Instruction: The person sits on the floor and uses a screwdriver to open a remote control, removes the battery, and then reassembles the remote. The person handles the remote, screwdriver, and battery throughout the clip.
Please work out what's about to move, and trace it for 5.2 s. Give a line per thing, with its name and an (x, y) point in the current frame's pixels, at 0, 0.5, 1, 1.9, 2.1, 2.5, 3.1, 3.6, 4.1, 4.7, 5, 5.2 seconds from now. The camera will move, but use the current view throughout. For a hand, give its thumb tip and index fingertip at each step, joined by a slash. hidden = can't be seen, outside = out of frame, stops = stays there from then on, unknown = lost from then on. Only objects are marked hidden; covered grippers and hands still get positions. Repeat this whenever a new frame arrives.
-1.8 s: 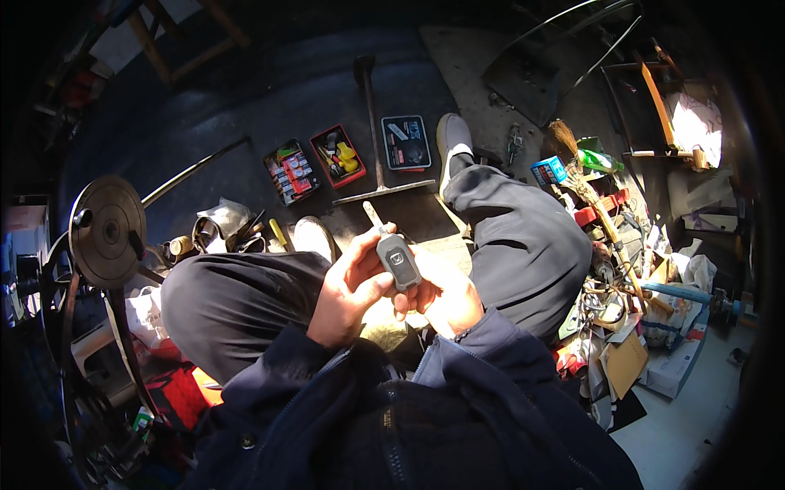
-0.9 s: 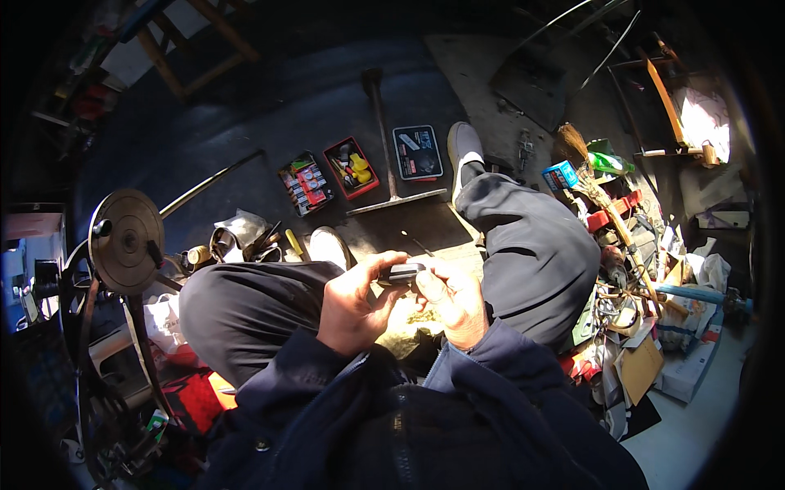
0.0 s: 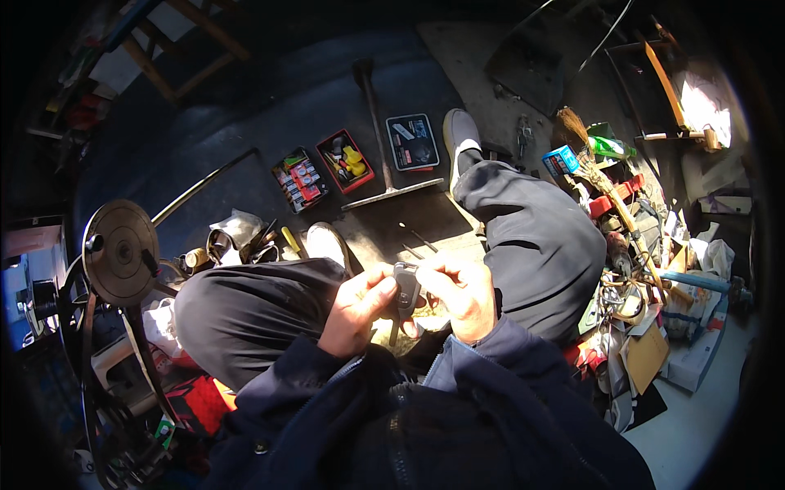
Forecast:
black car key remote: (405, 290) (400, 287) (377, 281) (332, 290) (332, 288) (333, 283) (333, 277) (346, 299) (355, 298) (362, 302) stops
small gray-handled screwdriver: hidden hidden hidden (354, 146) (354, 145) (355, 142) (349, 216) (392, 300) (385, 300) (381, 302) stops
left hand: (390, 281)/(410, 275) (394, 284)/(411, 269) (412, 295)/(393, 291) (351, 276)/(337, 274) (335, 266)/(324, 267) (341, 270)/(332, 272) (356, 283)/(328, 266) (365, 305)/(345, 289) (364, 304)/(349, 292) (368, 310)/(354, 299) (368, 313)/(351, 305) (360, 315)/(349, 307)
right hand: (424, 275)/(416, 277) (417, 269)/(407, 269) (420, 264)/(414, 254) (351, 151)/(362, 145) (352, 153)/(368, 144) (352, 150)/(357, 148) (356, 200)/(356, 175) (379, 310)/(376, 295) (374, 306)/(372, 296) (378, 312)/(375, 299) (370, 311)/(370, 302) (372, 311)/(372, 303)

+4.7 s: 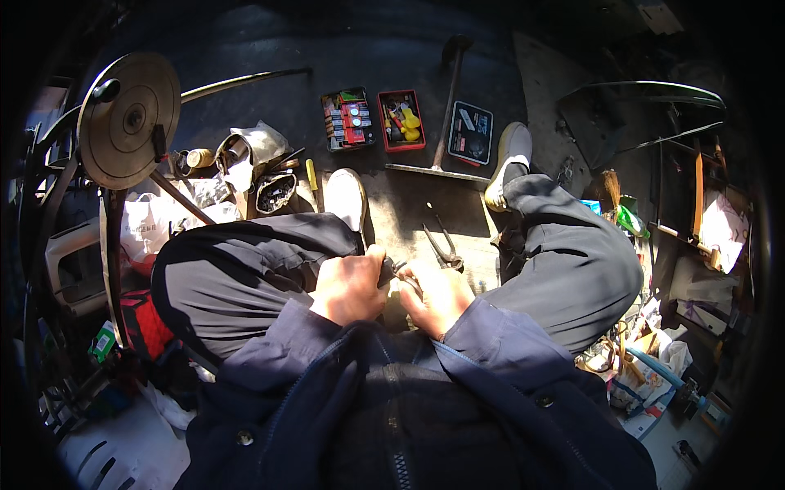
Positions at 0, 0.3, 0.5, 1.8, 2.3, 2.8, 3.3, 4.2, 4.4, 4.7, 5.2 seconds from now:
black car key remote: (385, 269) (380, 270) (378, 270) (376, 276) (377, 273) (371, 276) (370, 280) (363, 278) (364, 277) (364, 276) (363, 270)
left hand: (388, 280)/(378, 264) (383, 283)/(368, 269) (373, 282)/(365, 269) (384, 288)/(374, 274) (381, 285)/(367, 272) (376, 290)/(365, 272) (376, 291)/(369, 277) (372, 292)/(366, 275) (371, 291)/(368, 273) (372, 290)/(367, 270) (374, 280)/(364, 269)
right hand: (403, 286)/(403, 271) (393, 283)/(394, 272) (392, 282)/(392, 274) (399, 285)/(395, 280) (392, 283)/(396, 276) (387, 285)/(384, 282) (389, 287)/(386, 286) (385, 289)/(382, 282) (385, 287)/(381, 283) (384, 284)/(382, 283) (380, 272)/(382, 269)

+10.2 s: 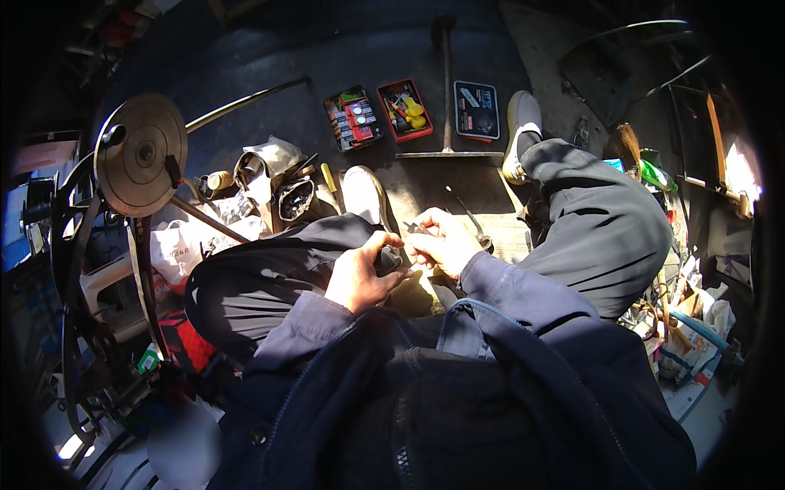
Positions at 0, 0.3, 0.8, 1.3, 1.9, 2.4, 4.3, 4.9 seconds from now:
black car key remote: (388, 260) (390, 262) (385, 253) (384, 254) (380, 256) (386, 247) (390, 249) (417, 215)
small gray-handled screwdriver: (420, 230) (409, 242) (410, 240) (411, 240) (409, 241) (412, 235) (421, 232) (452, 205)
left hand: (409, 273)/(398, 244) (408, 272)/(391, 238) (404, 264)/(383, 237) (402, 265)/(385, 239) (395, 265)/(381, 243) (385, 248)/(378, 225) (333, 235)/(339, 211) (321, 219)/(339, 198)
right hand: (407, 238)/(409, 235) (397, 247)/(398, 253) (404, 253)/(400, 251) (400, 255)/(400, 253) (396, 254)/(397, 255) (401, 248)/(401, 249) (410, 245)/(409, 244) (441, 217)/(428, 211)

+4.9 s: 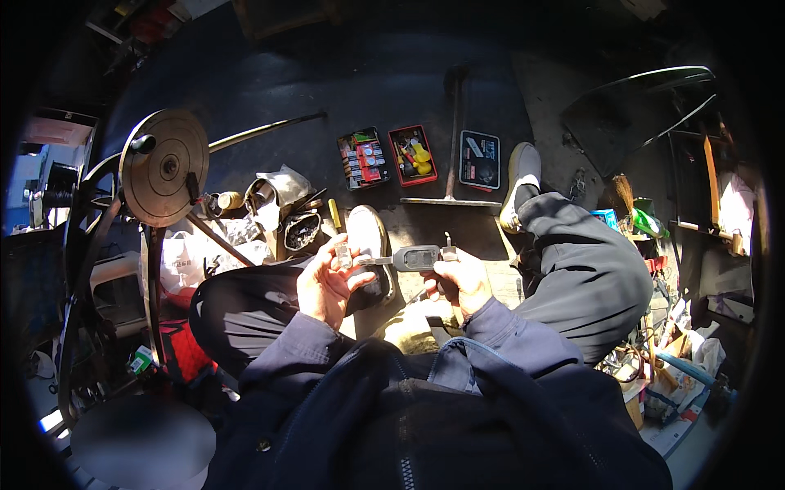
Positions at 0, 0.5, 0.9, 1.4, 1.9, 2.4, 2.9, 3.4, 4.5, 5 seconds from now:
black car key remote: (416, 258) (446, 244) (488, 231) (493, 235) (462, 234) (391, 252) (401, 252) stops
small gray-handled screwdriver: (449, 252) (482, 247) (517, 247) (518, 255) (485, 253) (495, 206) (505, 189) (511, 171) (503, 193) (500, 176)
small gray remote battery cover: (342, 255) (409, 211) (470, 175) (468, 169) (478, 162) (478, 162) (478, 162) (478, 162) (478, 162) hidden
black and blue tin lid: (480, 159) (480, 159) (480, 159) (480, 159) (480, 159) (480, 159) (480, 159) (480, 159) (473, 141) (454, 111)
left hand: (327, 254)/(345, 236) (407, 212)/(413, 201) (472, 165)/(475, 168) (471, 162)/(473, 168) (443, 208)/(475, 210) (370, 225)/(397, 225) (383, 230)/(408, 239) (380, 229)/(404, 241) (389, 233)/(408, 244) (392, 233)/(410, 243)
right hand: (438, 263)/(426, 256) (467, 259)/(457, 250) (504, 250)/(494, 243) (502, 254)/(500, 249) (471, 252)/(464, 252) (495, 202)/(491, 201) (500, 186)/(502, 187) (507, 171)/(512, 167) (497, 175)/(497, 181) (491, 171)/(496, 175)

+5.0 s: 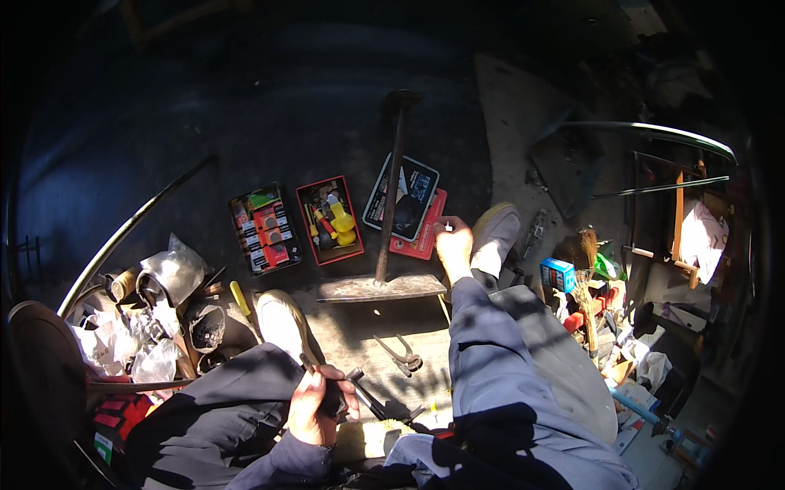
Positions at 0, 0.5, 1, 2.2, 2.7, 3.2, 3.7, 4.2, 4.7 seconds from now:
black car key remote: (329, 396) (332, 399) (334, 400) (345, 404) (346, 404) (347, 405) (343, 404) (338, 404) (329, 404)
red tin lid with gold interior: (423, 229) (424, 223) (428, 213) (443, 230) (430, 214) stops
left hand: (312, 377)/(336, 375) (317, 376)/(339, 378) (324, 381)/(343, 381) (335, 383)/(350, 381) (333, 382)/(350, 378) (335, 385)/(353, 378) (319, 383)/(352, 381) (311, 383)/(346, 379) (290, 380)/(336, 375)
right hand: (433, 221)/(439, 224) (395, 247)/(446, 225) (391, 237)/(448, 215) (459, 248)/(466, 237) (451, 233)/(459, 214) (436, 224)/(447, 203) (363, 218)/(359, 206) (350, 224)/(348, 210) (307, 219)/(324, 210)

